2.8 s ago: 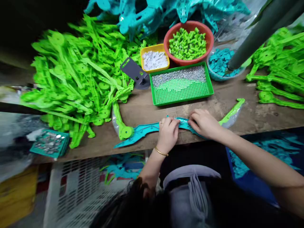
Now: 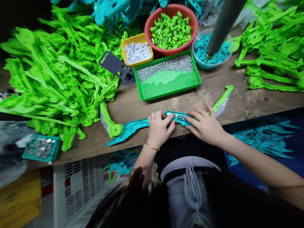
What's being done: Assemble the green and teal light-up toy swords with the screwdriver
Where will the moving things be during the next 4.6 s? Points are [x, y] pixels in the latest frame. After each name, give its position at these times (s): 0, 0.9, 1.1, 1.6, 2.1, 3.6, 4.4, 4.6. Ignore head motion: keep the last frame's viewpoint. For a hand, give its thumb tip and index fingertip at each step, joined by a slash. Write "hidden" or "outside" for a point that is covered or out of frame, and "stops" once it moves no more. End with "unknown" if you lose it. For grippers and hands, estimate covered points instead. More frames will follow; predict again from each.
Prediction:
teal toy half-shell with green arms: [171, 118] [163, 118] stops
left hand: [174, 120]/[174, 115] [164, 124]/[165, 122] [168, 118]/[169, 116] [167, 117]/[169, 115] [167, 118]/[170, 115] [167, 119]/[172, 117] [166, 124]/[166, 121] [166, 119]/[166, 119]
right hand: [188, 126]/[185, 118] [170, 125]/[168, 119] [171, 122]/[170, 116] [170, 120]/[170, 115] [173, 113]/[172, 114] [171, 114]/[173, 115] [172, 119]/[174, 118] [171, 119]/[174, 118]

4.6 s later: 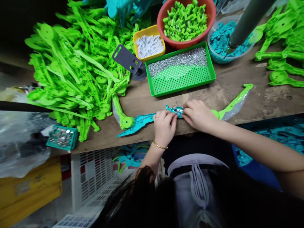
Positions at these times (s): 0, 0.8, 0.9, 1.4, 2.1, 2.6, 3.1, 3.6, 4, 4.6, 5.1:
right hand: [182, 115]/[184, 115] [192, 118]/[186, 112] [195, 117]/[190, 112] [193, 117]/[191, 110] [184, 117]/[183, 116] [181, 117]/[177, 112] [182, 112]/[182, 114] [186, 111]/[187, 114] [185, 111]/[185, 114] [186, 109]/[187, 109] [194, 112]/[191, 111]

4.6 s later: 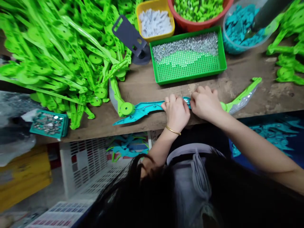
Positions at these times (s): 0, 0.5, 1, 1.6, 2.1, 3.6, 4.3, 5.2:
left hand: [184, 103]/[184, 106] [184, 109]/[184, 106] [186, 104]/[186, 105] [184, 102]/[186, 104] [184, 107]/[186, 102] [187, 111]/[191, 108] [189, 113]/[189, 110] [197, 114]/[194, 101]
right hand: [192, 99]/[192, 101] [201, 103]/[197, 103] [192, 105]/[192, 105] [191, 101]/[192, 101] [198, 105]/[195, 103] [197, 112]/[196, 110] [197, 113]/[196, 111] [206, 113]/[206, 109]

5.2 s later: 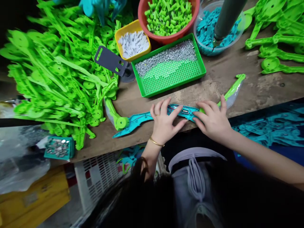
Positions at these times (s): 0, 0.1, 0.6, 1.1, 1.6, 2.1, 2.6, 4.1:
teal toy half-shell with green arms: [174, 111] [174, 111] [173, 110] [167, 111] [169, 108] [174, 107] [175, 107] [172, 108]
left hand: [186, 121]/[181, 108] [189, 120]/[183, 107] [184, 118]/[180, 109] [174, 123]/[171, 115] [170, 116]/[171, 115] [173, 107]/[176, 106] [173, 109]/[178, 107] [179, 119]/[176, 108]
right hand: [194, 118]/[194, 114] [194, 118]/[194, 113] [189, 113]/[189, 111] [185, 114]/[188, 109] [176, 115]/[175, 110] [178, 108]/[178, 108] [180, 104]/[180, 106] [202, 107]/[199, 103]

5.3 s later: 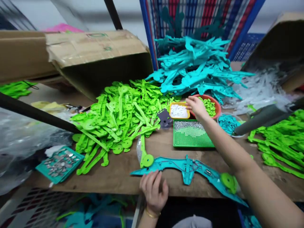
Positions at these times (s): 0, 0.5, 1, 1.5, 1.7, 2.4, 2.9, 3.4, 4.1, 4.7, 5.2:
teal toy cover shell: hidden [189, 61] [155, 93] [155, 110] [159, 111] [160, 112] [152, 111] [160, 150] [173, 208] [176, 210] [177, 201]
small green plastic peg: hidden hidden hidden [179, 126] [169, 154] [173, 162] hidden hidden outside outside outside
small green plastic peg: hidden hidden hidden hidden hidden hidden hidden hidden [191, 110] [171, 154] [173, 159]
left hand: [162, 178]/[162, 173] [140, 150]/[130, 140] [157, 143]/[152, 124] [138, 150]/[159, 135] [147, 148]/[162, 137] [156, 156]/[164, 140] [160, 167]/[165, 145] unknown
right hand: [186, 102]/[186, 100] [188, 60]/[189, 66] [189, 99]/[190, 104] [182, 124]/[180, 122] [169, 158]/[167, 150] [172, 163]/[174, 164] [176, 158]/[174, 161] [194, 142]/[196, 150] [192, 113]/[193, 110] [172, 156]/[172, 150] [176, 162]/[175, 158]

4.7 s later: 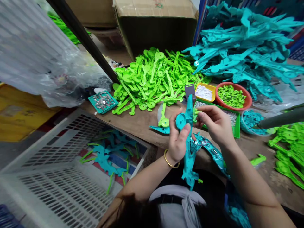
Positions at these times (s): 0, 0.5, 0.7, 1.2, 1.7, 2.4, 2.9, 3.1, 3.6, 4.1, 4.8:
teal toy half-shell with green arms: [200, 142] [200, 142] [200, 142] [200, 142] [200, 142] [197, 141] [198, 147] [198, 149] [197, 153] [198, 153] [201, 152]
teal toy cover shell: [190, 149] [190, 148] [191, 148] [192, 149] [207, 144] [223, 139] [217, 142] [214, 144] [201, 148] stops
small green plastic peg: [196, 113] [196, 118] [196, 118] [197, 121] hidden hidden hidden hidden hidden hidden hidden
left hand: [189, 123]/[180, 108] [177, 121]/[185, 111] [178, 122]/[187, 112] [183, 122]/[192, 113] unknown
right hand: [198, 113]/[197, 112] [199, 120]/[198, 118] [198, 121]/[197, 119] [197, 123]/[197, 122] [200, 140]/[196, 135] [231, 159]/[229, 137] [232, 153]/[233, 139] [228, 154]/[229, 142] [217, 158]/[216, 143] stops

